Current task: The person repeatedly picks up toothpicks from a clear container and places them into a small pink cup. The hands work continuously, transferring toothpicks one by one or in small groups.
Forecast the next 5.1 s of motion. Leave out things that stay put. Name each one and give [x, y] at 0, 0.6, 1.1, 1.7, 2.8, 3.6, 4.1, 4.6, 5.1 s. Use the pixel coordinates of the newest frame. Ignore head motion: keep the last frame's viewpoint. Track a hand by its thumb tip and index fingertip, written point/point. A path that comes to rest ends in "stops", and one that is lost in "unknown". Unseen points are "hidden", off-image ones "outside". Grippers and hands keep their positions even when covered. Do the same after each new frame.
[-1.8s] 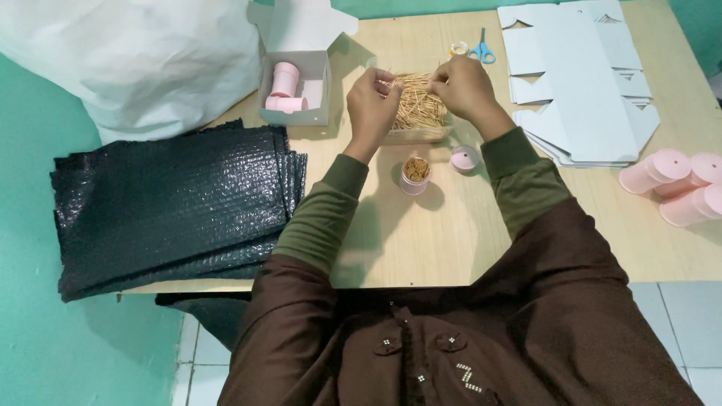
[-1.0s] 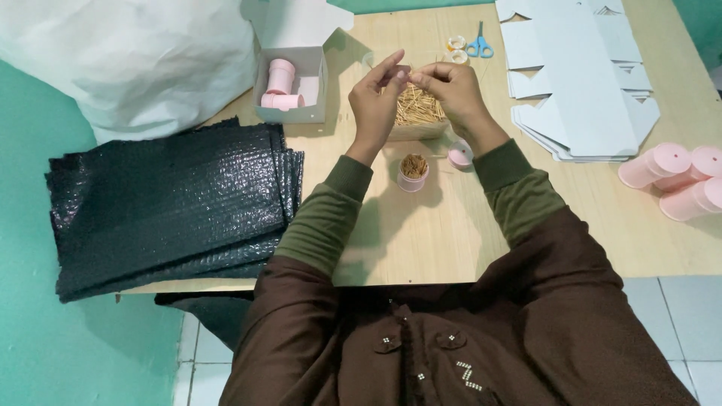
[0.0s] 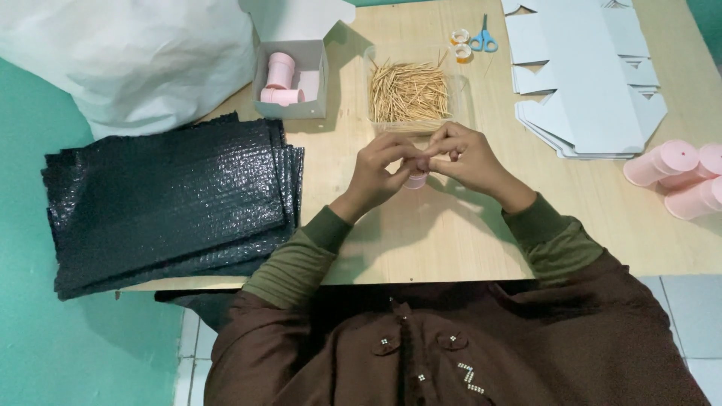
small bunch of toothpicks: hidden hidden hidden [410, 79] [414, 77] [411, 77] [414, 80] [422, 104] [414, 154]
left hand: [418, 158]/[423, 155] [411, 137]/[418, 133] [405, 96]/[404, 97] [402, 98]/[411, 66] [417, 78]/[393, 36] [414, 71]/[391, 41] [419, 85]/[395, 43] [427, 110]/[403, 59] [419, 159]/[408, 118]
right hand: [426, 166]/[423, 154] [427, 140]/[430, 134] [417, 96]/[428, 91] [417, 96]/[417, 93] [414, 81]/[421, 84] [414, 92]/[415, 63] [423, 79]/[418, 49] [429, 102]/[423, 83] [426, 152]/[416, 147]

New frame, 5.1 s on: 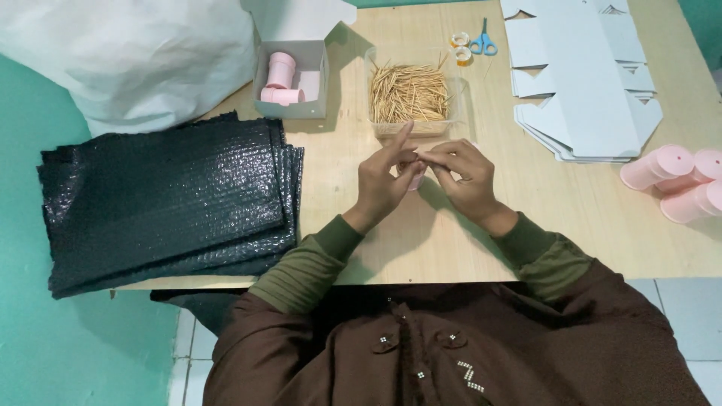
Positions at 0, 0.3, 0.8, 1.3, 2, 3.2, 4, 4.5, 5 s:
small bunch of toothpicks: hidden hidden hidden hidden hidden [420, 83] [419, 141] [409, 164] hidden
left hand: [422, 164]/[411, 124] [414, 164]/[403, 120] [403, 162]/[401, 116] [387, 155]/[378, 102] [401, 106]/[400, 102] [426, 97]/[408, 60] [424, 152]/[411, 101] [410, 177]/[406, 119] [421, 175]/[395, 117]
right hand: [429, 157]/[420, 153] [428, 159]/[421, 160] [414, 171]/[416, 169] [433, 167]/[409, 159] [421, 111]/[422, 110] [412, 74]/[416, 79] [410, 142]/[414, 126] [413, 176]/[410, 169] [422, 165]/[421, 153]

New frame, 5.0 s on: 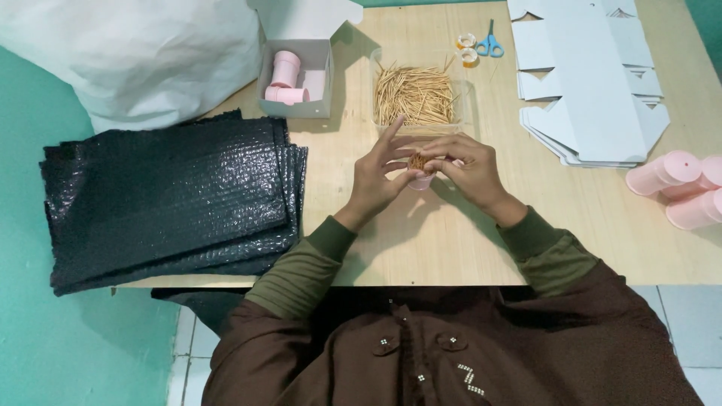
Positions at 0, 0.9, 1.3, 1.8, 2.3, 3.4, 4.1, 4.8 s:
small bunch of toothpicks: hidden hidden hidden [416, 88] [425, 74] [421, 95] [428, 142] [419, 159]
left hand: [422, 174]/[398, 115] [408, 105]/[406, 101] [406, 102]/[406, 100] [411, 98]/[421, 82] [431, 81]/[414, 49] [428, 99]/[405, 55] [430, 148]/[410, 92] [416, 156]/[413, 113]
right hand: [424, 164]/[423, 152] [422, 104]/[430, 94] [422, 108]/[428, 95] [425, 98]/[425, 99] [422, 63]/[425, 64] [424, 92]/[422, 86] [428, 134]/[426, 125] [423, 158]/[424, 154]

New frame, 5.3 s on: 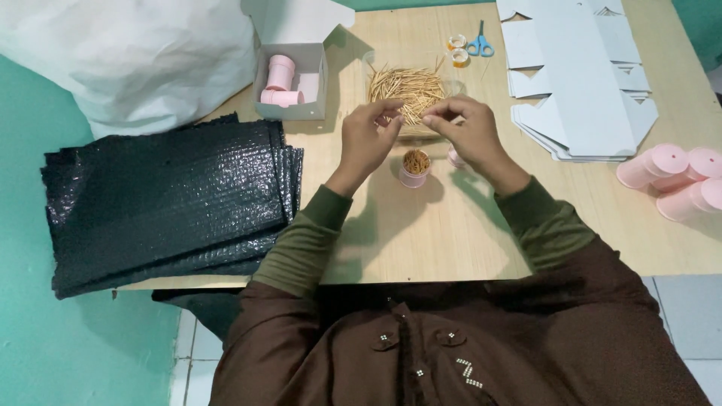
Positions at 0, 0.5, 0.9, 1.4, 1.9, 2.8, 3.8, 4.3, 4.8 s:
small bunch of toothpicks: hidden hidden [413, 88] [413, 78] [417, 77] [414, 161] hidden hidden hidden
left hand: [402, 121]/[403, 104] [405, 106]/[403, 96] [410, 99]/[408, 101] [410, 87]/[403, 98] [422, 84]/[424, 90] [407, 164]/[411, 153] [400, 102]/[398, 99] [409, 98]/[408, 95] [410, 98]/[405, 94]
right hand: [424, 119]/[427, 113] [417, 103]/[424, 103] [423, 99]/[421, 104] [421, 74]/[418, 61] [419, 62]/[415, 56] [418, 161]/[416, 158] [419, 102]/[423, 95] [415, 93]/[421, 94] [417, 79]/[418, 52]

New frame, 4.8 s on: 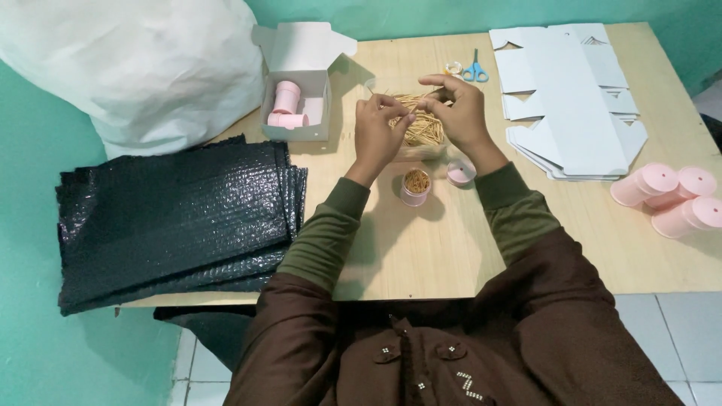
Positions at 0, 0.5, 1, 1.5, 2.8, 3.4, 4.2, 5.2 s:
small bunch of toothpicks: [415, 107] [419, 123] [416, 169] [413, 181] hidden hidden hidden hidden
small bunch of toothpicks: hidden hidden hidden hidden [411, 110] [416, 108] [410, 92] [415, 142]
left hand: [412, 120]/[408, 116] [425, 134]/[420, 131] [418, 178]/[417, 172] [413, 185]/[415, 169] [406, 123]/[406, 119] [404, 115]/[404, 124] [415, 105]/[413, 105] [419, 152]/[417, 145]
right hand: [419, 102]/[420, 77] [417, 111]/[420, 92] [416, 169]/[417, 163] [419, 181]/[418, 177] [414, 127]/[422, 121] [413, 118]/[415, 113] [415, 79]/[409, 75] [413, 136]/[415, 120]

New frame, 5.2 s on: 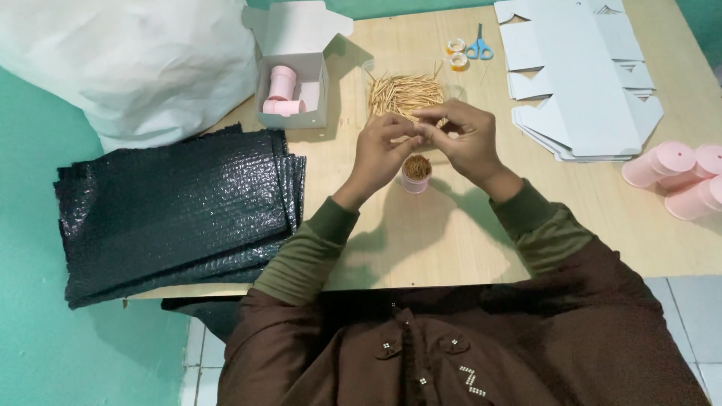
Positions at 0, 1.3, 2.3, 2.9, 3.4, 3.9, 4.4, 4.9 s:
small bunch of toothpicks: hidden hidden [407, 89] [411, 82] [416, 138] [412, 163] hidden hidden
left hand: [422, 141]/[420, 134] [401, 115]/[404, 109] [405, 99]/[407, 103] [413, 86]/[416, 86] [420, 147]/[419, 138] [406, 161]/[410, 154] [407, 105]/[402, 102] [397, 103]/[401, 101]
right hand: [416, 126]/[417, 109] [414, 115]/[422, 101] [414, 84]/[414, 82] [415, 71]/[410, 67] [417, 134]/[417, 122] [415, 170]/[419, 166] [415, 102]/[416, 101] [416, 109]/[420, 101]

